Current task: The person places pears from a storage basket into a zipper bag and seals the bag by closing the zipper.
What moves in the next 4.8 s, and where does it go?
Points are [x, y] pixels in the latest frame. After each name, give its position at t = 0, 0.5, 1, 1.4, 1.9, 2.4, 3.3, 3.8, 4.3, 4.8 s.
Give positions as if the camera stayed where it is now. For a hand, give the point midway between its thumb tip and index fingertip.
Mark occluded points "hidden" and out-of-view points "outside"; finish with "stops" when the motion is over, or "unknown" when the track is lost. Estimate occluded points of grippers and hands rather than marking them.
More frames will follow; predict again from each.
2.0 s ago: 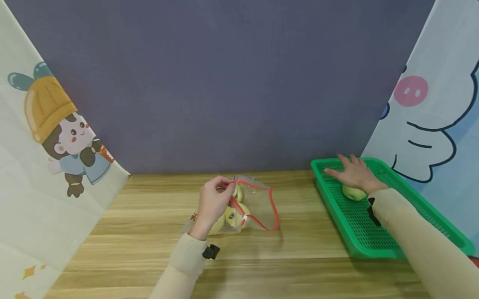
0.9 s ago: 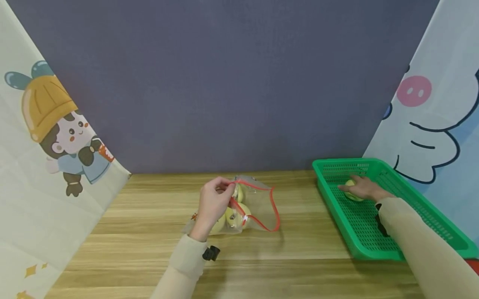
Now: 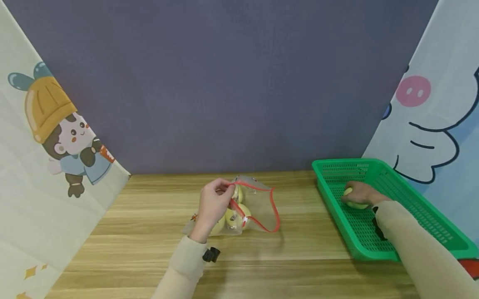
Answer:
clear zipper bag with red seal: [242, 208] [242, 209] [241, 208] [241, 208] [247, 200] stops
yellow pear: [356, 198] [355, 197] [355, 195] [354, 191] [348, 176] [344, 171] [331, 165] [328, 165] [324, 165] [321, 167]
left hand: [236, 187] [236, 188] [236, 187] [236, 186] [241, 180] stops
right hand: [348, 195] [347, 193] [346, 191] [344, 185] [338, 172] [333, 168] [323, 163] [318, 162] [314, 162] [311, 163]

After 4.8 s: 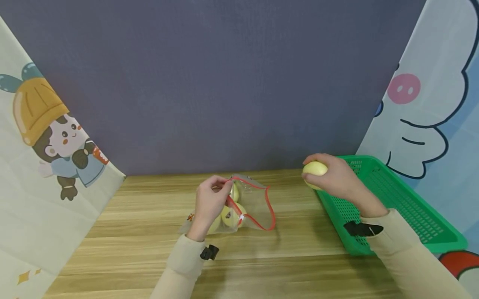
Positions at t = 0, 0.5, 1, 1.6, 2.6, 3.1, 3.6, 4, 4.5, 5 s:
yellow pear: [316, 175] [312, 178] [306, 183] [295, 188] [282, 196] [274, 200] [265, 208] [261, 214] [254, 216] [254, 216]
right hand: [307, 170] [302, 173] [295, 178] [284, 185] [270, 192] [261, 197] [253, 204] [252, 205] [263, 198] [266, 200]

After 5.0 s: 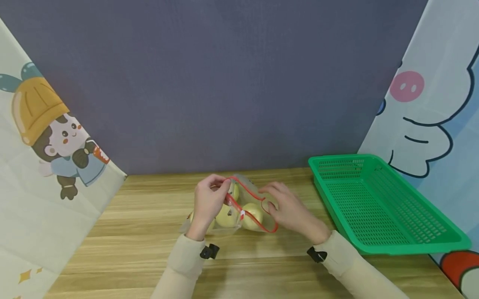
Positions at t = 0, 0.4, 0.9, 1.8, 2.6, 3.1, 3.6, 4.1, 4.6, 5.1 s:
clear zipper bag with red seal: [238, 208] [238, 208] [237, 209] [237, 208] [235, 206] [239, 200] [240, 196] [238, 195] [242, 194] [248, 197]
yellow pear: [252, 216] [252, 216] [252, 216] [252, 216] [252, 216] [240, 210] [231, 211] [236, 213] [242, 214] [248, 217]
left hand: [232, 182] [232, 183] [235, 185] [232, 193] [239, 225] [232, 207] [223, 189] [215, 181] [208, 173] [204, 169]
right hand: [265, 200] [262, 204] [265, 201] [266, 189] [266, 188] [270, 185] [276, 180] [282, 172] [291, 167] [302, 164]

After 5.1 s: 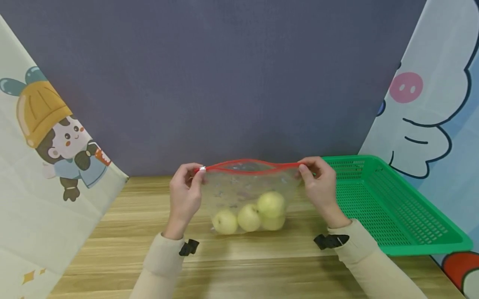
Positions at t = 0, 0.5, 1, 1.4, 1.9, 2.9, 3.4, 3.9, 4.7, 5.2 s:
right hand: [302, 165] [308, 164] [305, 160] [303, 158] [299, 152] [245, 153] [223, 153] [211, 161] [204, 166] [205, 168]

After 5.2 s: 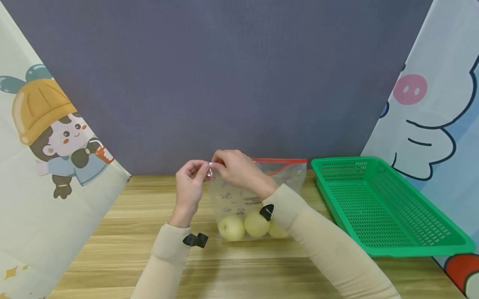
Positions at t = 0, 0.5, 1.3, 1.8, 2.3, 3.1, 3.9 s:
right hand: [212, 167] [214, 167] [222, 167] [226, 167] [230, 166] [225, 168] [231, 168]

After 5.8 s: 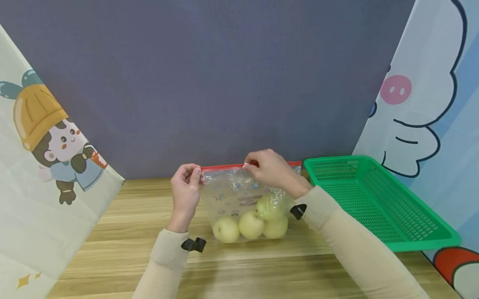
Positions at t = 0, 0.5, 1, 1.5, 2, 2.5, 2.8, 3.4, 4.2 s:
right hand: [244, 169] [250, 169] [258, 168] [263, 168] [267, 167] [271, 167] [274, 167] [280, 166] [290, 165]

